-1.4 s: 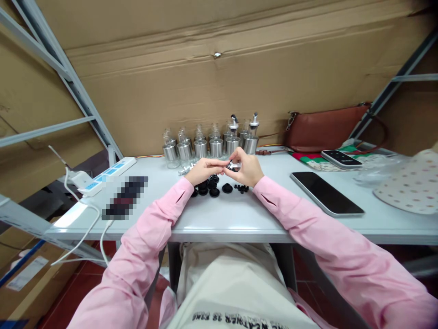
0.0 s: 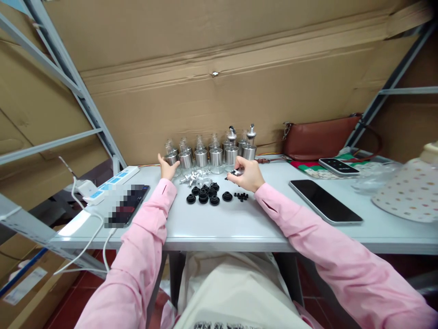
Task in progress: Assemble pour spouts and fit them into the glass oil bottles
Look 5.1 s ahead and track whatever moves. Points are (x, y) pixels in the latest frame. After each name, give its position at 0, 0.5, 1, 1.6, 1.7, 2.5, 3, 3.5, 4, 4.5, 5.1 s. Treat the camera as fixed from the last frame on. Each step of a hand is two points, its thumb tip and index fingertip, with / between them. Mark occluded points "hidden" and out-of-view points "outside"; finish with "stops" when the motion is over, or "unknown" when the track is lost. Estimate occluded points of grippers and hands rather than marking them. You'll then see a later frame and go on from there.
silver pour spout with black lever: (237, 172) (242, 168) (247, 163) (230, 159) (229, 161) (228, 172) (155, 132) (162, 144) (167, 142) stops
glass oil bottle with steel sleeve: (171, 160) (163, 153) (223, 194) (226, 198) (226, 198) (228, 202) (166, 158) (167, 162) (172, 160) stops
left hand: (179, 162)/(162, 153) (174, 152)/(160, 147) (236, 206)/(226, 185) (240, 209)/(229, 192) (240, 210)/(230, 192) (241, 213)/(233, 191) (180, 155)/(164, 152) (175, 163)/(163, 159) (178, 170)/(165, 158) stops
right hand: (229, 174)/(240, 172) (236, 168)/(242, 168) (240, 160)/(245, 163) (225, 147)/(232, 153) (225, 148)/(231, 154) (221, 161)/(230, 168) (256, 137)/(255, 144) (247, 187)/(246, 186) (244, 194)/(242, 192) (240, 194)/(245, 194) (242, 195)/(236, 196)

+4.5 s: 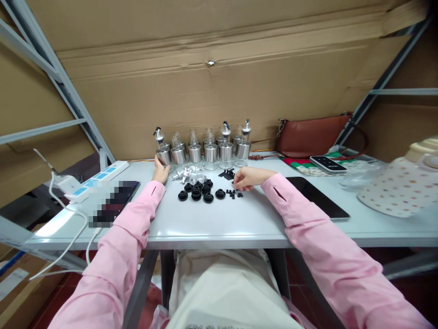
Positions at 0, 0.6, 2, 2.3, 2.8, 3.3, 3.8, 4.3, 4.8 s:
small black spout cap: hidden hidden hidden hidden hidden hidden (243, 195) (246, 208) (248, 206)
left hand: (170, 167)/(157, 153) (171, 167)/(157, 154) (225, 192)/(232, 190) (228, 193)/(233, 193) (233, 199)/(237, 194) (237, 204)/(237, 191) (230, 190)/(235, 191) (229, 190)/(233, 190) (225, 187)/(230, 187)
right hand: (233, 191)/(239, 191) (235, 192)/(230, 193) (239, 186)/(243, 180) (237, 191)/(244, 187) (245, 196)/(243, 190) (243, 200)/(239, 194) (243, 192)/(242, 194) (248, 201)/(246, 198) (251, 210)/(251, 208)

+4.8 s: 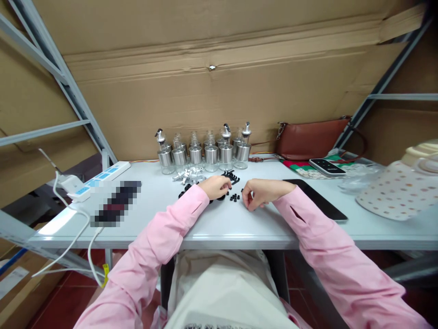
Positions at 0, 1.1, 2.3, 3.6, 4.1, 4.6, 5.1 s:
small black spout cap: (247, 207) (242, 190) (242, 190) hidden hidden hidden hidden
left hand: (225, 189)/(230, 189) (222, 186)/(229, 187) (222, 189)/(230, 192) (224, 197)/(229, 193) (232, 198)/(237, 197) (236, 208)/(237, 197) (239, 204)/(236, 198)
right hand: (250, 211)/(250, 210) (245, 186)/(240, 186) (238, 187)/(238, 188) (237, 197)/(232, 196) (246, 199)/(237, 197) (243, 198)/(235, 197) (242, 197)/(239, 197)

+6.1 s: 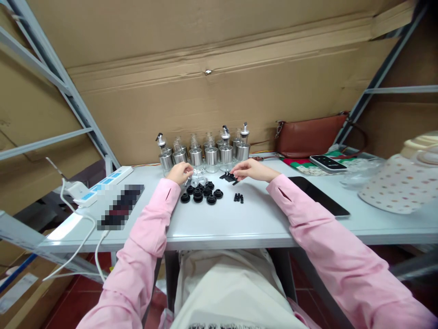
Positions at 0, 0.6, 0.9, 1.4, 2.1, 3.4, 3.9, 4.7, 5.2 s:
silver pour spout body: hidden (190, 174) (191, 174) (193, 172) (185, 164) (222, 171) (216, 167) (216, 168) (221, 169)
small black spout cap: hidden hidden hidden hidden hidden hidden hidden (230, 189) (227, 164)
left hand: (192, 172)/(192, 172) (190, 181)/(196, 173) (191, 179)/(195, 173) (192, 179)/(194, 175) (187, 166)/(185, 166) (225, 185)/(221, 172) (217, 179)/(216, 171) (218, 181)/(218, 172) (220, 182)/(221, 175)
right hand: (232, 176)/(231, 175) (231, 177)/(230, 176) (232, 176)/(231, 175) (232, 176)/(231, 176) (232, 177)/(231, 176) (226, 166)/(225, 169) (231, 187)/(231, 187) (231, 190)/(230, 190) (229, 165)/(227, 164)

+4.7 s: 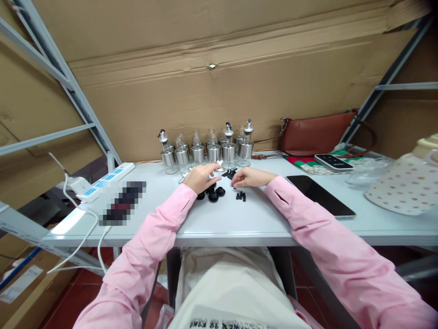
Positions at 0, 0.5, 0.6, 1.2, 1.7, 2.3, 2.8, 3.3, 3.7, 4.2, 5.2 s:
silver pour spout body: (219, 165) (223, 167) (225, 168) (227, 168) (227, 167) (228, 164) (233, 160) (233, 160) (232, 167) (219, 178) (223, 181)
round black ribbed stopper: hidden hidden hidden hidden hidden hidden hidden (208, 183) (205, 171) (209, 175) (213, 177)
small black spout cap: (233, 186) (230, 161) (230, 162) (230, 164) (231, 162) (233, 160) hidden hidden hidden hidden hidden
left hand: (220, 178)/(220, 169) (222, 179)/(224, 172) (223, 180)/(224, 173) (224, 181)/(225, 173) (225, 181)/(225, 171) (221, 177)/(224, 163) (207, 177)/(206, 179) (213, 182)/(209, 184) (212, 167)/(209, 172) (215, 168)/(213, 171) (215, 169)/(216, 169)
right hand: (234, 188)/(233, 188) (232, 162)/(229, 161) (232, 161)/(231, 160) (232, 160)/(229, 163) (231, 159)/(226, 164) (232, 156)/(231, 163) (237, 150)/(235, 161) (236, 151)/(235, 161) (233, 154)/(230, 164) (217, 166)/(213, 173) (219, 168)/(217, 176)

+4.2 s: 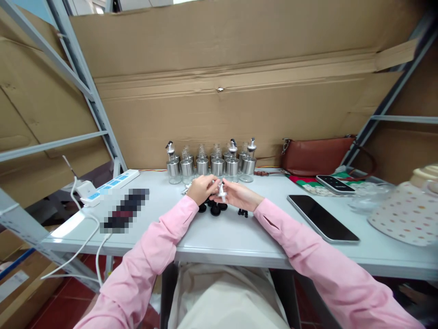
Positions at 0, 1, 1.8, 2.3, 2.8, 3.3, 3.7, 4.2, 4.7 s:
silver pour spout body: (222, 192) (226, 194) (228, 182) (230, 179) (229, 174) (228, 175) (227, 177) (227, 180) (228, 182)
round black ribbed stopper: (213, 188) (216, 190) (219, 180) (219, 182) (221, 182) (221, 182) (222, 183) (222, 187) (222, 190)
left hand: (219, 181)/(217, 184) (219, 182)/(219, 183) (216, 186)/(212, 189) (213, 187)/(211, 191) (214, 189)/(212, 193) (214, 188)/(211, 192) (214, 189)/(211, 194) (216, 194)/(223, 178) (218, 197)/(228, 187)
right hand: (221, 179)/(216, 187) (223, 182)/(221, 189) (229, 173)/(226, 177) (233, 168)/(229, 174) (235, 168)/(231, 171) (233, 170)/(230, 173) (232, 171)/(229, 174) (230, 174)/(227, 177) (230, 177)/(228, 180)

